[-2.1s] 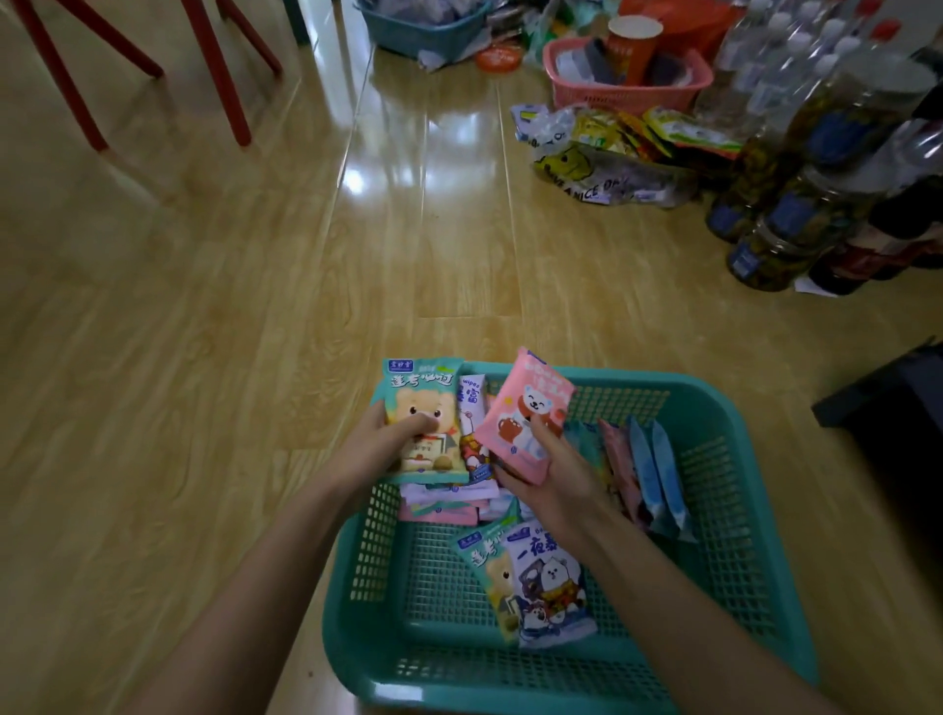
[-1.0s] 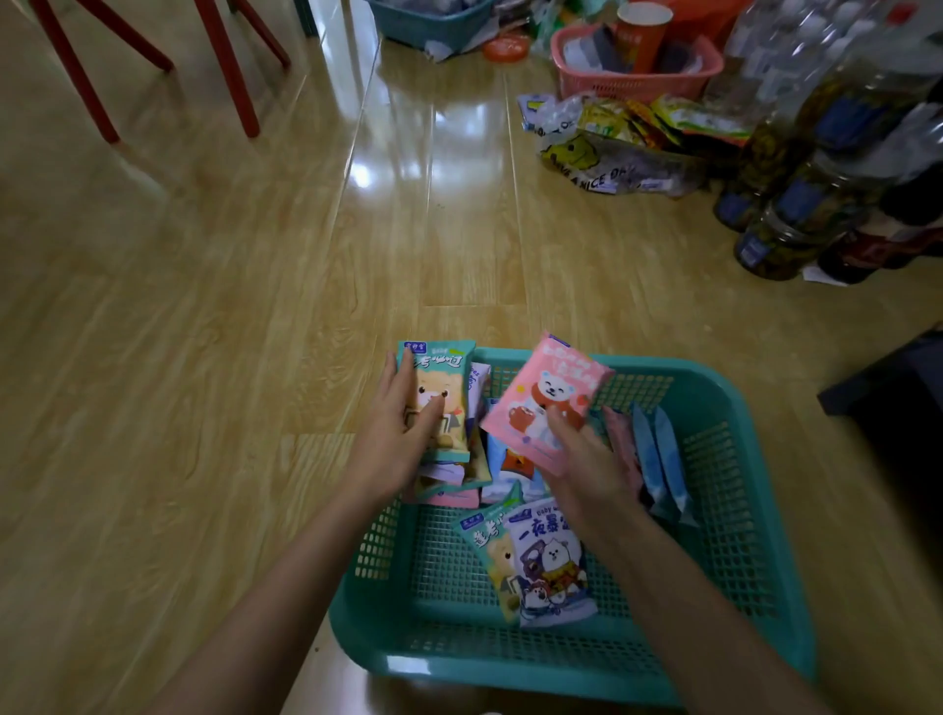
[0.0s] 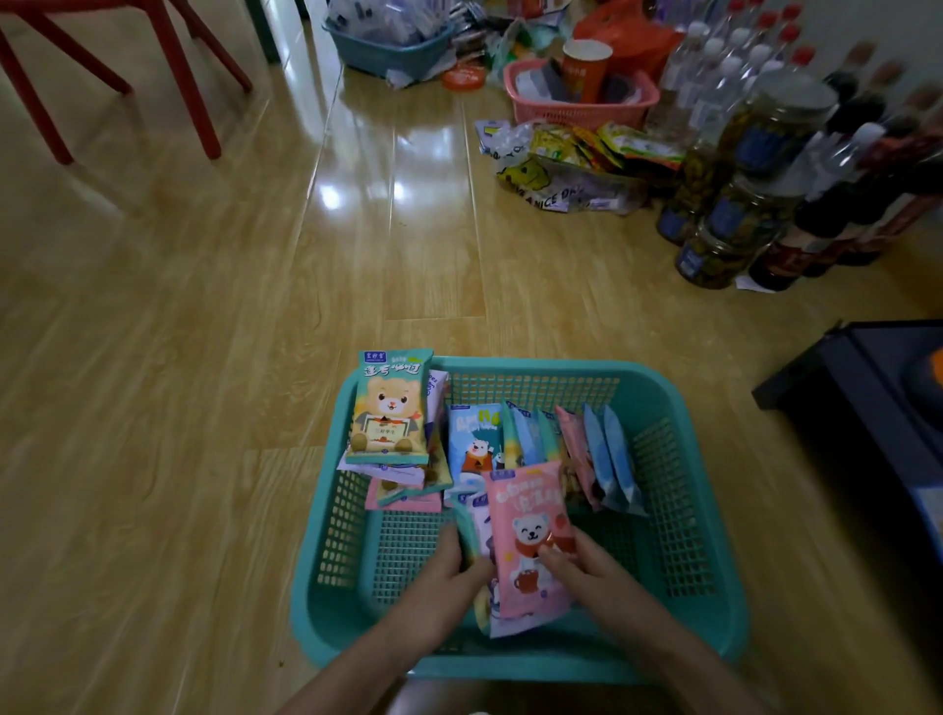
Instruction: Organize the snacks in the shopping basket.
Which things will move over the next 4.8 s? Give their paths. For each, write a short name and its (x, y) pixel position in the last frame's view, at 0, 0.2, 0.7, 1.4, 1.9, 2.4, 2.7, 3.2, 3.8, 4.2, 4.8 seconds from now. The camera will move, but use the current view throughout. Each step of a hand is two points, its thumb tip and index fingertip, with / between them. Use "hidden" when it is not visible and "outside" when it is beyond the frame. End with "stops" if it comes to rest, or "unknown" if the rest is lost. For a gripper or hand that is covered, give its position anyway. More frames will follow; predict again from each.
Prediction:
pink polar bear packet: (530, 540) (527, 478) (517, 426) (527, 434) (532, 415) (544, 405) (523, 522) (535, 571) (554, 574) stops
green teddy bear packet: (467, 557) (459, 476) (456, 412) (464, 420) stops
purple cartoon packet: (486, 568) (476, 490) (479, 420) (496, 429) stops
blue cartoon packet: (622, 458) (622, 458) (622, 458) (615, 448) (602, 459) (619, 448) (643, 491) (621, 577) (618, 569) stops
blue cartoon packet: (600, 456) (600, 456) (600, 456) (600, 456) (600, 456) (600, 456) (600, 456) (600, 456) (600, 456) (605, 450) (646, 437)
pink polar bear packet: (576, 456) (576, 456) (576, 456) (576, 456) (576, 456) (576, 456) (576, 456) (576, 456) (576, 456) (571, 422) (576, 453)
left hand: (506, 553)/(494, 520) (494, 490)/(493, 464) (463, 462)/(477, 437) (505, 502)/(518, 492) (547, 426)/(499, 370) (539, 404)/(519, 414) (516, 518)/(525, 510) (527, 560)/(535, 579) (563, 504)/(550, 515) (576, 444)/(563, 440) (550, 443)/(541, 463)
right hand: (534, 550)/(520, 525) (534, 489)/(524, 453) (518, 427)/(523, 421) (600, 455)/(611, 455) (592, 447)/(613, 451) (585, 440)/(628, 437) (622, 480)/(645, 472) (625, 561)/(638, 565) (650, 482)/(651, 496) (596, 461)/(614, 469) (637, 450)/(672, 430)

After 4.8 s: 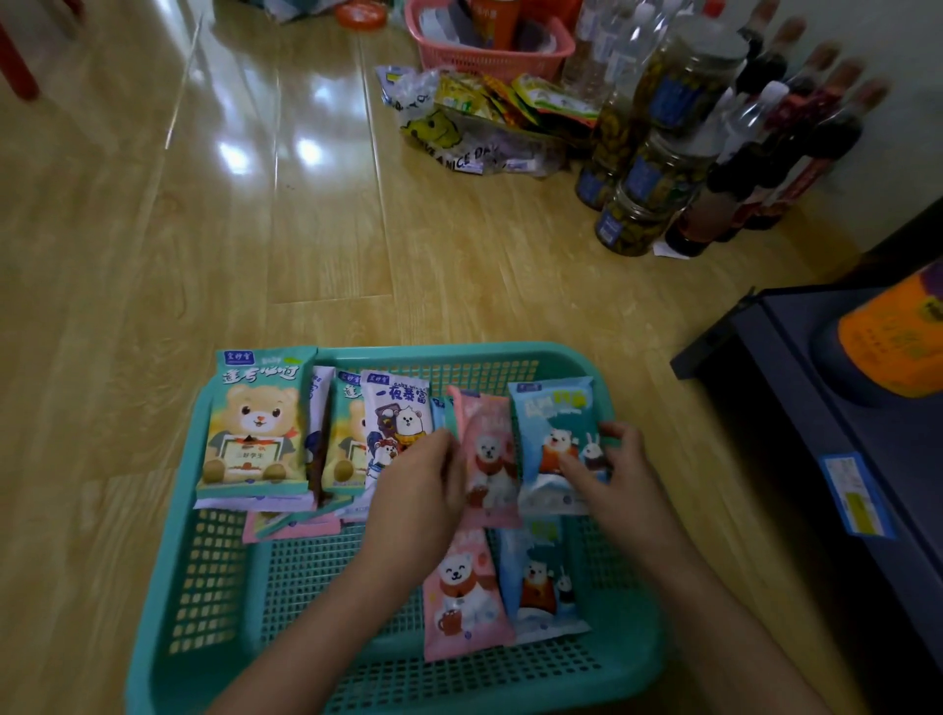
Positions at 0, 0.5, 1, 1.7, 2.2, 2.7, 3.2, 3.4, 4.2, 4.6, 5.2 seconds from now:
green teddy bear packet: (259, 422) (259, 422) (259, 422) (259, 422) (259, 422) (259, 422) (259, 422) (263, 422) (275, 435) (332, 619) (363, 594)
purple cartoon packet: (396, 427) (396, 427) (401, 424) (421, 412) (313, 632) (269, 619) (208, 651) stops
blue cartoon packet: (558, 444) (539, 586) (517, 596) (517, 596) (517, 596) (517, 596) (517, 596) (517, 596) (517, 596) (517, 596) hidden
pink polar bear packet: (488, 457) (449, 602) (418, 611) stops
green teddy bear packet: (459, 467) (459, 467) (472, 462) (482, 445) (426, 601) (332, 625) (339, 626) (339, 626) (339, 626) (339, 626) hidden
blue cartoon packet: (437, 457) (437, 457) (437, 457) (437, 457) (437, 457) (437, 457) (437, 457) (456, 454) (532, 460) (542, 586) (501, 619)
left hand: (459, 446)/(449, 470) (423, 592)/(418, 618) (425, 469)/(410, 451) (427, 410)/(381, 338) (302, 592)/(303, 549) (229, 608)/(248, 553) (234, 487)/(194, 481) (299, 426)/(208, 384) (272, 426)/(276, 421) (321, 614)/(332, 602) (339, 573)/(319, 588)
right hand: (555, 445)/(592, 419) (555, 564)/(581, 517) (484, 448)/(517, 431) (490, 433)/(508, 428) (452, 585)/(453, 546) (368, 593)/(394, 573) (460, 450)/(467, 456) (457, 451)/(505, 432) (536, 434)/(555, 411) (554, 551)/(580, 518) (442, 459)/(456, 442)

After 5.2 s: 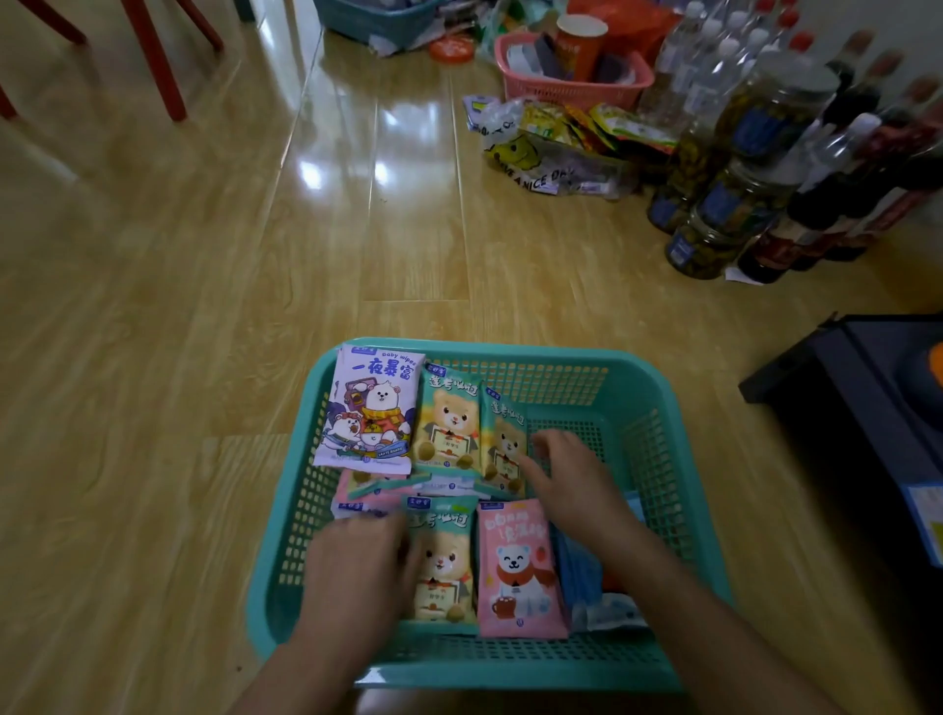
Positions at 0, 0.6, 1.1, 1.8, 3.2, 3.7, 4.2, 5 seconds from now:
green teddy bear packet: (449, 422) (449, 422) (449, 422) (449, 422) (430, 566) stops
green teddy bear packet: (504, 442) (508, 438) (502, 542) (432, 559) hidden hidden hidden hidden
purple cartoon packet: (371, 410) (382, 407) (363, 513) (361, 558) (373, 573) hidden hidden hidden
purple cartoon packet: hidden hidden (361, 403) (361, 403) (323, 549) (357, 557) (345, 564) (345, 564)
pink polar bear packet: hidden hidden (401, 410) (401, 410) (401, 410) (401, 410) (378, 414) (439, 429)
blue cartoon packet: hidden hidden hidden hidden (450, 442) (450, 442) (449, 435) (523, 408)
left hand: (421, 534)/(404, 545) (406, 415)/(356, 384) (367, 489)/(351, 499) (333, 523)/(343, 532) (330, 530)/(332, 515) (374, 533)/(326, 552) (398, 428)/(360, 392) (434, 415)/(419, 416)
right hand: (517, 446)/(527, 434) (464, 448)/(507, 451) (512, 528)/(523, 506) (435, 548)/(459, 570) (430, 562)/(467, 578) (462, 493)/(499, 524) (434, 439)/(485, 419) (524, 401)/(551, 398)

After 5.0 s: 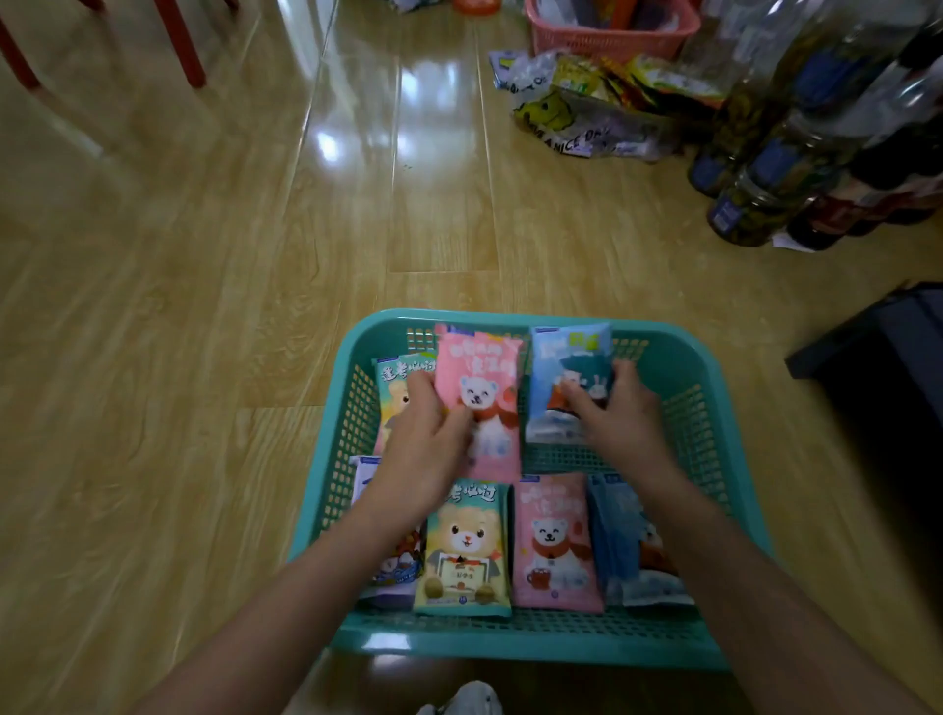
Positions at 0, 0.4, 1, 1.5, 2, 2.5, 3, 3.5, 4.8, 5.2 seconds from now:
pink polar bear packet: (479, 402) (572, 538) (556, 540) (556, 540) (556, 540) (556, 540) hidden hidden hidden hidden
blue cartoon packet: (569, 382) (701, 476) (685, 539) (669, 554) stops
green teddy bear packet: (401, 395) (401, 395) (401, 395) (423, 399) (428, 393) (445, 492) (464, 549) (462, 507) stops
pink polar bear packet: hidden (490, 416) (490, 416) (490, 416) (486, 415) (554, 364) (566, 536) (563, 550) (563, 550) hidden
pink polar bear packet: hidden hidden hidden hidden hidden (415, 409) (415, 409) (418, 410) (425, 500) (568, 559)
purple cartoon packet: hidden hidden hidden hidden hidden (485, 415) (485, 415) (485, 415) (590, 413) (715, 454)
left hand: (472, 388)/(456, 390) (555, 532)/(543, 503) (531, 495)/(517, 505) (440, 406)/(385, 367) (445, 395)/(410, 378) (440, 475)/(444, 467) (469, 527)/(430, 545) (425, 410)/(402, 400) (412, 481)/(434, 472) (572, 552)/(556, 546)
right hand: (563, 375)/(590, 372) (673, 467)/(706, 456) (658, 516)/(706, 451) (542, 405)/(553, 399) (472, 424)/(506, 425) (540, 372)/(561, 365) (568, 538)/(585, 520) (533, 442)/(547, 448) (578, 429)/(593, 403) (709, 454)/(713, 437)

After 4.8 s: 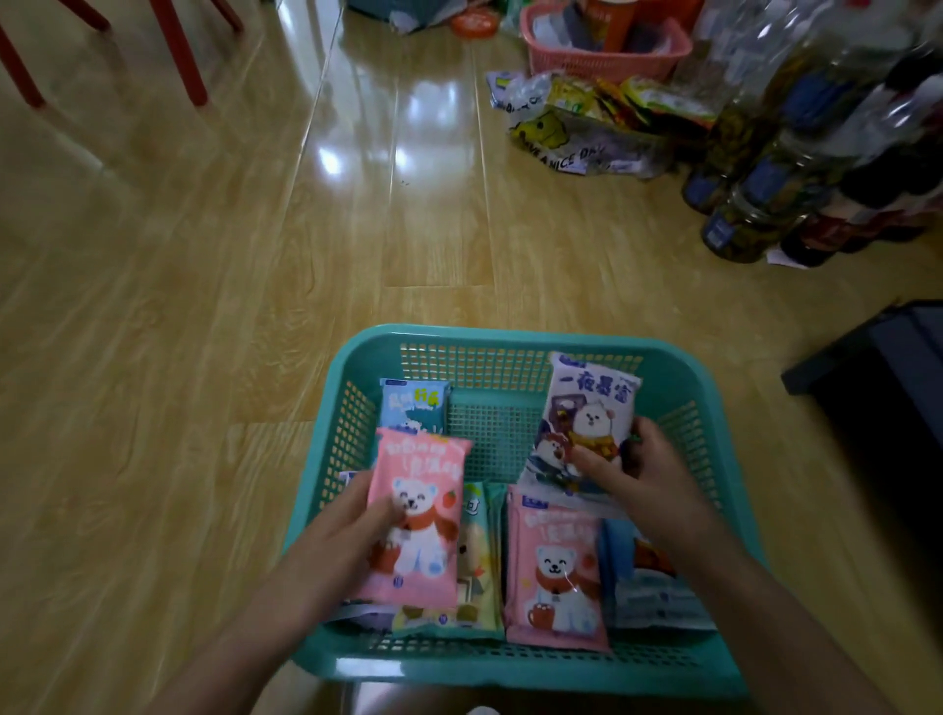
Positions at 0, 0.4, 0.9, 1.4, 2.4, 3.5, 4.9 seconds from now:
pink polar bear packet: (414, 519) (560, 581) (561, 567) stops
purple cartoon packet: (582, 431) (709, 472) (620, 492) (350, 547) (366, 555) (366, 555) hidden
blue cartoon packet: (414, 410) (414, 410) (414, 410) (414, 410) (415, 424) (610, 400) (658, 556)
purple cartoon packet: hidden hidden hidden hidden hidden (440, 370) (363, 542)
left hand: (401, 500)/(423, 490) (564, 574)/(548, 567) (534, 522)/(500, 549) (272, 517)/(243, 545) (404, 420)/(407, 426) (443, 378)/(430, 370) (294, 550)/(261, 502)
right hand: (569, 447)/(585, 420) (703, 473)/(706, 455) (627, 493)/(633, 487) (365, 538)/(386, 543) (405, 434)/(442, 419) (599, 405)/(617, 394) (688, 548)/(691, 512)

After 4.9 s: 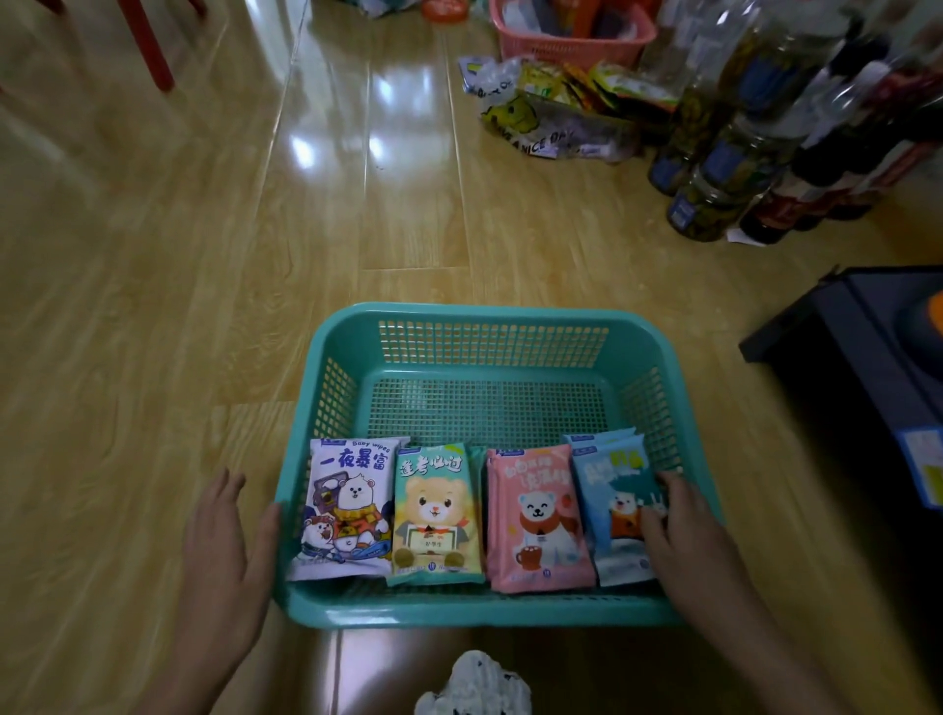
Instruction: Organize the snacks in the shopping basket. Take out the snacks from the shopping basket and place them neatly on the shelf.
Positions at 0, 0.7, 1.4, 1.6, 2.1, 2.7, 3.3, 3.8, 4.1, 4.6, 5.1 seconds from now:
left hand: (282, 512)/(248, 474) (326, 462)/(348, 455) unknown
right hand: (649, 497)/(652, 467) (660, 481)/(643, 451) unknown

